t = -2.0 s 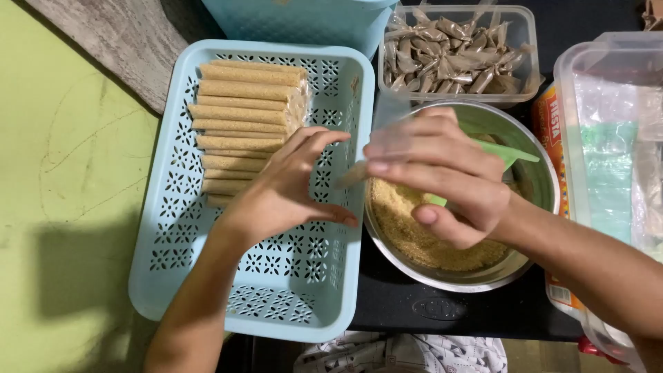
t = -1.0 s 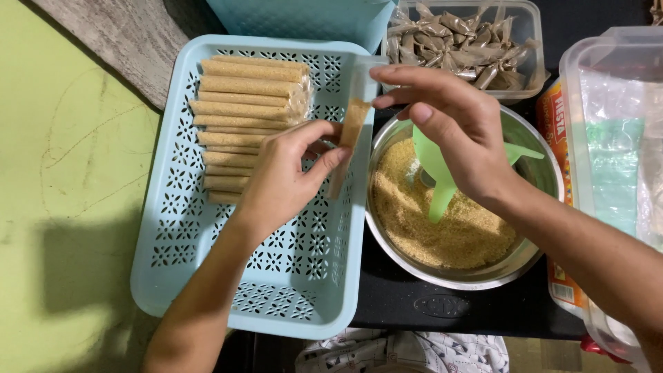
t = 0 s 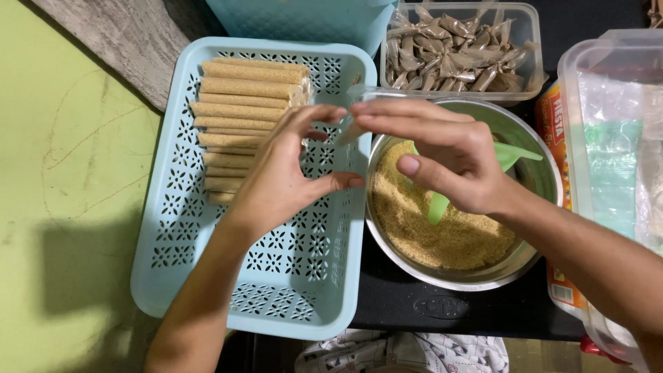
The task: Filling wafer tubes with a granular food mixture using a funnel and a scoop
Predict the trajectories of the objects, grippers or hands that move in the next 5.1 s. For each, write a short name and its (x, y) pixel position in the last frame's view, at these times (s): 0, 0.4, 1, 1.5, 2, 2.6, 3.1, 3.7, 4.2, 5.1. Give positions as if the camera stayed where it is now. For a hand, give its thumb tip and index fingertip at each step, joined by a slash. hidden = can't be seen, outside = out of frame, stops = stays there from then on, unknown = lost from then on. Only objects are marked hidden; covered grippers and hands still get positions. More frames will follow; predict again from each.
clear plastic tube of golden granules: (352, 131) (349, 160) (341, 143) (341, 155) (348, 151) (341, 164) (336, 151) (349, 168) (360, 160) (364, 158)
left hand: (359, 181)/(343, 108) (362, 211)/(347, 111) (365, 212)/(348, 119) (362, 215)/(348, 123) (365, 210)/(343, 123) (363, 212)/(345, 119) (365, 213)/(352, 123) (362, 216)/(343, 112) (364, 220)/(345, 114) (358, 186)/(365, 142)
right hand: (398, 159)/(367, 124) (387, 172)/(353, 154) (357, 190)/(331, 172) (359, 196)/(330, 177) (372, 175)/(346, 142) (358, 189)/(329, 159) (357, 202)/(327, 165) (382, 194)/(360, 160) (397, 192)/(383, 153) (387, 179)/(371, 139)

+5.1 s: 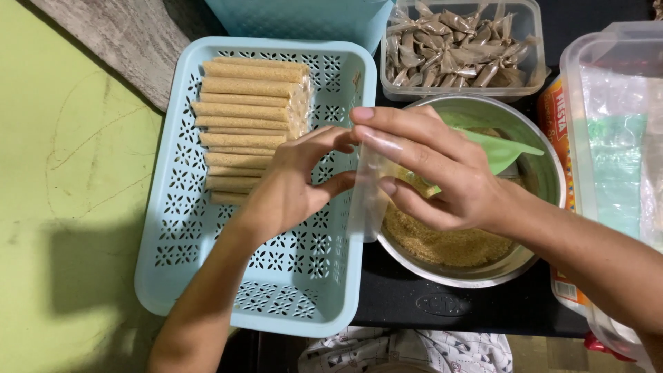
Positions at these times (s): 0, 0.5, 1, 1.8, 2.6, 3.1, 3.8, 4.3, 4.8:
clear plastic tube of golden granules: (364, 153) (357, 144) (351, 145) (352, 156) (338, 172) (344, 146) (353, 150) (345, 146) (345, 150)
left hand: (359, 182)/(365, 138) (357, 169)/(364, 143) (349, 155)/(359, 133) (369, 202)/(358, 117) (369, 201)/(366, 116) (340, 137)/(346, 124) (351, 166)/(355, 120) (338, 146)/(343, 133) (337, 140)/(316, 111)
right hand: (387, 175)/(370, 134) (390, 172)/(361, 140) (383, 165)/(357, 119) (388, 181)/(363, 143) (363, 184)/(336, 163) (381, 156)/(349, 135) (381, 155)/(352, 141) (372, 158)/(341, 137) (371, 155)/(341, 132)

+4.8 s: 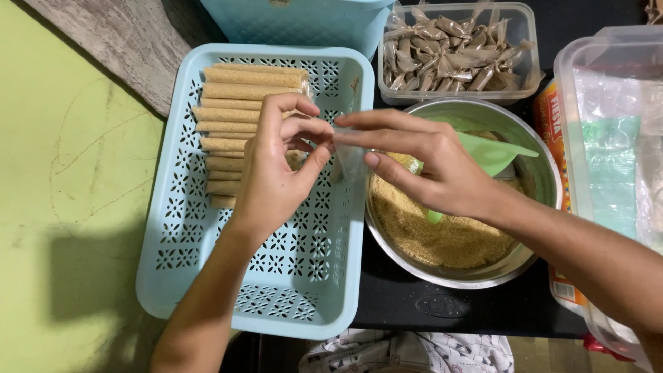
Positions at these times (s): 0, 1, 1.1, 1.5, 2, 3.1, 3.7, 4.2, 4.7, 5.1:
clear plastic tube of golden granules: (341, 152) (335, 180) (337, 182) (335, 188) (339, 180) (352, 176) (353, 161) (347, 166) (335, 194) (349, 170)
left hand: (333, 143)/(312, 115) (306, 125)/(302, 92) (304, 124)/(301, 91) (310, 124)/(327, 119) (315, 125)/(333, 146) (306, 119)/(313, 134) (327, 131)/(324, 146) (308, 118)/(312, 115) (302, 117)/(302, 116) (320, 164)/(338, 132)
right hand: (366, 157)/(336, 135) (367, 193)/(326, 172) (372, 189)/(332, 179) (356, 206)/(327, 185) (354, 193)/(333, 176) (379, 184)/(344, 178) (391, 181)/(362, 148) (364, 174)/(338, 157) (359, 204)/(331, 197) (374, 173)/(349, 156)

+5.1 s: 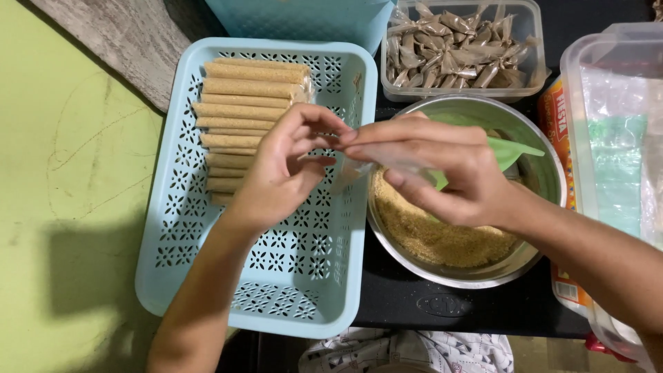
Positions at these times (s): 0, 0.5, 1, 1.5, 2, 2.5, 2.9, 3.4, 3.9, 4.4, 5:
clear plastic tube of golden granules: (353, 168) (360, 152) (358, 143) (335, 128) (318, 125) (295, 120) (319, 123) (349, 134) (353, 133) (337, 153) (344, 162)
left hand: (324, 161)/(342, 129) (352, 171)/(352, 145) (360, 162)/(354, 136) (340, 142)/(328, 117) (319, 137)/(300, 111) (291, 115)/(264, 98) (324, 126)/(303, 102) (352, 151)/(343, 134) (355, 165)/(326, 99) (354, 195)/(335, 95) (344, 197)/(324, 80)
right hand: (380, 171)/(354, 154) (417, 134)/(383, 117) (411, 106)/(383, 78) (375, 149)/(347, 120) (365, 164)/(337, 124) (371, 164)/(345, 163) (365, 172)/(342, 173) (378, 149)/(351, 93) (382, 164)/(349, 125) (356, 196)/(331, 179) (361, 188)/(327, 156)

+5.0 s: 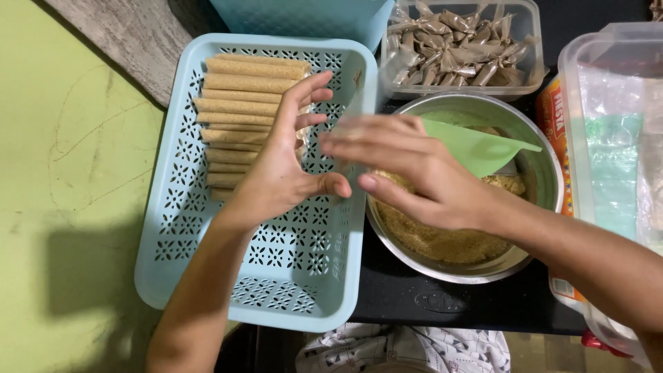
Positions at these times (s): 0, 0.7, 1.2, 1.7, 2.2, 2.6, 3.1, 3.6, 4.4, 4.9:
clear plastic tube of golden granules: (345, 155) (347, 162) (343, 168) (346, 149) (352, 165) (354, 162) (344, 150) (349, 171) (341, 134) (339, 179)
left hand: (345, 190)/(326, 75) (288, 98)/(303, 74) (298, 101)/(314, 82) (309, 106)/(317, 86) (307, 104)/(316, 85) (307, 102)/(317, 84) (312, 105)/(318, 85) (310, 105)/(318, 86) (313, 108)/(320, 88) (314, 110)/(319, 89)
right hand: (361, 181)/(327, 149) (364, 175)/(334, 149) (363, 176)/(340, 165) (379, 164)/(350, 152) (384, 185)/(357, 161) (400, 172)/(365, 141) (360, 185)/(334, 170) (370, 179)/(347, 166) (378, 156)/(356, 132) (385, 194)/(357, 175)

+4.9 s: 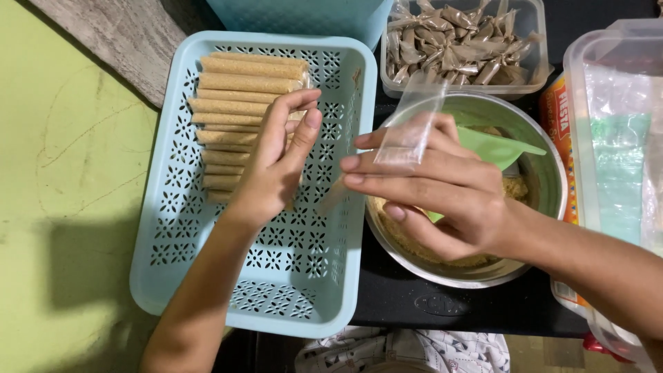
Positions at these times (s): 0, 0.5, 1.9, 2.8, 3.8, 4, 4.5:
clear plastic tube of golden granules: (339, 190) (344, 174) (367, 152) (370, 144) (349, 122) stops
left hand: (313, 116)/(318, 92) (314, 117)/(322, 95) (351, 170)/(377, 148) (356, 167)/(361, 140) (346, 142)/(343, 119) stops
right hand: (386, 205)/(357, 186) (359, 193)/(331, 176) (403, 144)/(376, 119) (419, 116)/(387, 89) (386, 142)/(361, 90) (388, 139)/(364, 80) (378, 147)/(350, 113)

